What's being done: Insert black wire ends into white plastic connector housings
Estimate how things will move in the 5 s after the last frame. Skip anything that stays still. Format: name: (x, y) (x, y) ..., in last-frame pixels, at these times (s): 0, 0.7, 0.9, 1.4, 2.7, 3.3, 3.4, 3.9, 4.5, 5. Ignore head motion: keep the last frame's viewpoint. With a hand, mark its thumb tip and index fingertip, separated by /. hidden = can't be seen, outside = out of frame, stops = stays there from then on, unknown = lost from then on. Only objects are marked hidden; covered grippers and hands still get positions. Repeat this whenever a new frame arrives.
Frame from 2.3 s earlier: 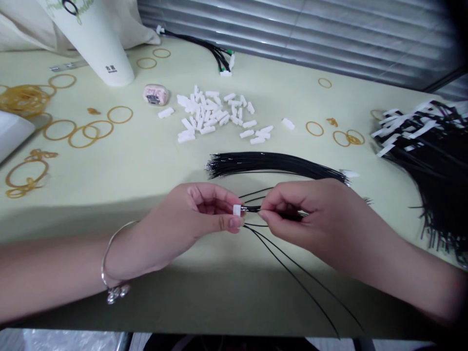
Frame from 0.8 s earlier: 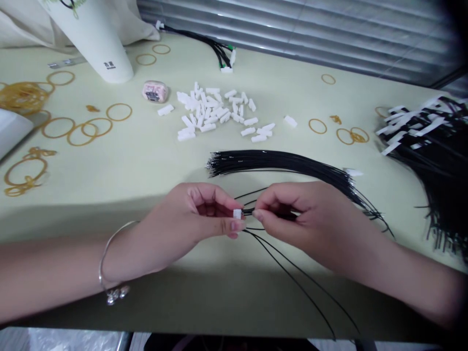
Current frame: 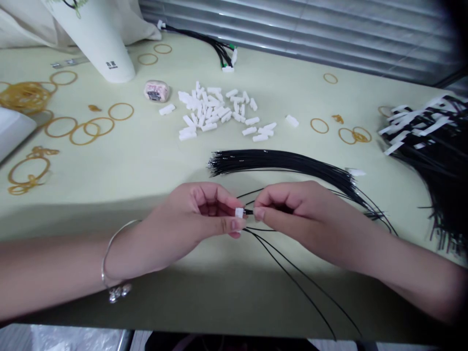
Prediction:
small bunch of black wires: (282, 210) (280, 215) (281, 218) (279, 208) (279, 212) (278, 216) (278, 216) (248, 212) (244, 213) (253, 209)
right hand: (259, 211)/(265, 230) (256, 218)/(257, 232) (256, 219)/(260, 234) (264, 208)/(261, 215) (270, 208)/(271, 224) (261, 214)/(259, 225) (262, 215)/(259, 222) (261, 221)/(253, 225) (256, 222)/(262, 238) (272, 215)/(260, 224)

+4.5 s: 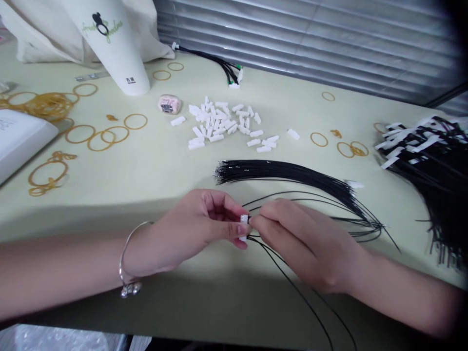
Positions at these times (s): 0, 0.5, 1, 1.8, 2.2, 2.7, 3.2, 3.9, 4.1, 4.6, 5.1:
white plastic connector housing: (244, 224) (245, 222) (245, 223) (245, 222) (245, 221) (244, 222) (248, 235) (251, 254) (248, 231) (245, 215) (246, 217)
small bunch of black wires: (250, 220) (259, 217) (285, 222) (288, 218) (286, 219) (281, 213) (280, 229) (287, 247) (284, 226) (275, 209) (279, 211)
thin black wire: hidden hidden hidden hidden hidden hidden hidden (242, 192) (255, 181) (271, 227) (271, 228)
left hand: (254, 229)/(248, 220) (255, 228)/(246, 216) (255, 228)/(246, 216) (256, 228)/(245, 216) (256, 229)/(245, 215) (255, 227)/(244, 215) (253, 245)/(248, 234) (252, 260)/(251, 257) (256, 241)/(248, 230) (253, 220)/(246, 211) (254, 216)/(247, 209)
right hand: (262, 229)/(267, 245) (276, 223)/(265, 232) (274, 221)/(271, 227) (274, 214)/(272, 219) (272, 216)/(272, 222) (279, 215)/(274, 220) (268, 216)/(266, 221) (247, 189)/(248, 194) (267, 179)/(262, 182) (285, 231)/(288, 244) (289, 230)/(286, 245)

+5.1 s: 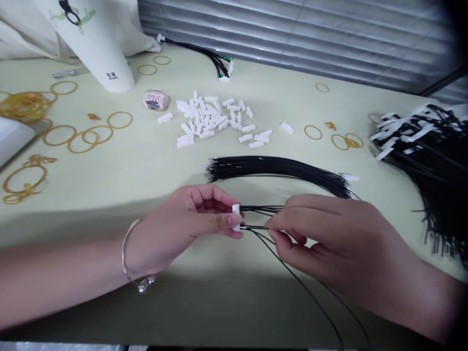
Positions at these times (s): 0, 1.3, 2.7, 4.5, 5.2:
white plastic connector housing: (236, 216) (234, 213) (241, 235) hidden hidden
small bunch of black wires: (271, 209) (270, 204) (279, 230) hidden hidden
left hand: (244, 215)/(238, 208) (243, 213)/(237, 205) (248, 245)/(240, 233) (242, 221)/(251, 208) (244, 214)/(241, 215)
right hand: (281, 229)/(279, 244) (279, 223)/(274, 233) (243, 172)/(241, 179) (415, 180)/(368, 179) unknown

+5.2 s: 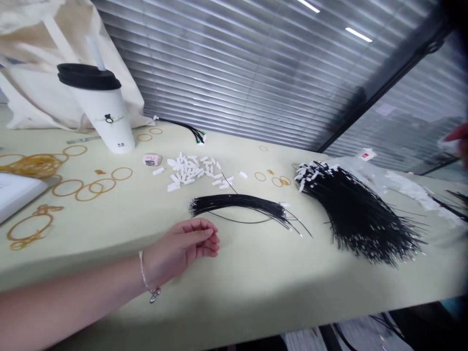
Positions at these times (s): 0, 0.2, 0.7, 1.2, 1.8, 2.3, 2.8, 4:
white plastic connector housing: (284, 205) (284, 205) (279, 192) (215, 249) (218, 251) (223, 256) (223, 256) (211, 230)
small bunch of black wires: hidden hidden hidden hidden hidden hidden (207, 213) (223, 225)
left hand: (216, 231)/(215, 233) (216, 233)/(215, 235) (216, 234)/(216, 234) (219, 241)/(216, 248) (224, 257)/(227, 258) (224, 258)/(231, 259) (223, 258)/(231, 261) (214, 230)/(219, 231)

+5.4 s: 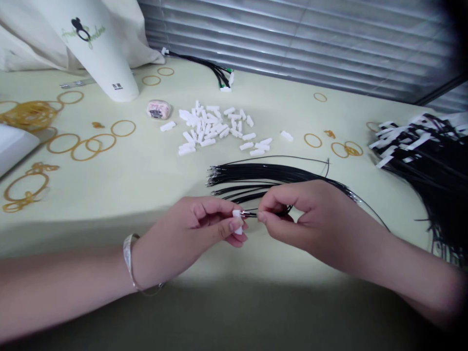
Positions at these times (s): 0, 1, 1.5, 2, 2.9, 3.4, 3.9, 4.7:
white plastic connector housing: (238, 221) (239, 223) (239, 225) (238, 228) (236, 236) (226, 197) (222, 190) (230, 205)
small bunch of black wires: (254, 215) (256, 217) (253, 218) (252, 222) (245, 231) (256, 191) (240, 187) (252, 195)
thin black wire: hidden hidden hidden hidden hidden hidden (239, 213) (253, 210)
left hand: (244, 224)/(248, 227) (244, 226)/(249, 230) (245, 227)/(249, 231) (245, 230)/(250, 235) (239, 237)/(245, 248) (232, 201)/(236, 200) (227, 190)/(227, 188) (236, 205)/(239, 210)
right hand: (267, 217)/(270, 230) (269, 216)/(272, 230) (265, 220)/(267, 234) (264, 222)/(264, 239) (252, 233)/(255, 247) (273, 214)/(271, 211) (245, 212)/(245, 216) (264, 212)/(263, 226)

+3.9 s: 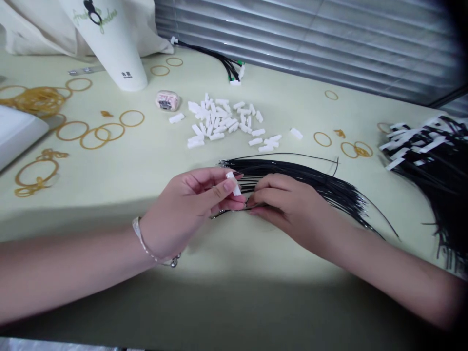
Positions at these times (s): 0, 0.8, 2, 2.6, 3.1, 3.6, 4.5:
white plastic connector housing: (233, 183) (241, 199) (242, 200) (242, 201) (236, 184) (229, 176) (239, 189)
small bunch of black wires: (252, 181) (264, 189) (262, 190) (261, 192) (260, 182) (250, 170) (258, 183)
thin black wire: (247, 208) (263, 205) (269, 201) (258, 207) hidden hidden hidden
left hand: (239, 183)/(239, 181) (247, 198)/(250, 204) (250, 199)/(253, 201) (250, 201)/(251, 201) (241, 182)/(244, 183) (235, 173)/(236, 178) (246, 189)/(248, 187)
right hand: (253, 207)/(252, 211) (275, 207)/(273, 221) (291, 203)/(274, 206) (279, 217)/(270, 225) (282, 211)/(269, 203) (258, 202)/(251, 205) (272, 196)/(271, 204)

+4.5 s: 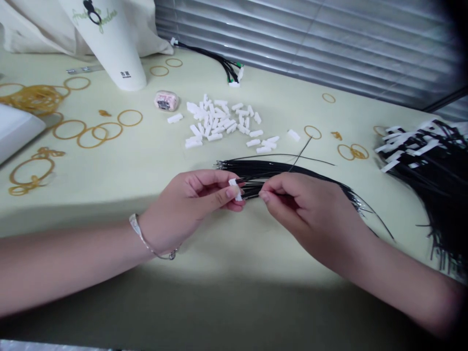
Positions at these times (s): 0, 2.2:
white plastic connector housing: (235, 189) (258, 286)
small bunch of black wires: (254, 183) (311, 264)
left hand: (242, 189)/(244, 187) (246, 281)/(255, 278)
right hand: (268, 196)/(268, 204) (372, 226)/(357, 211)

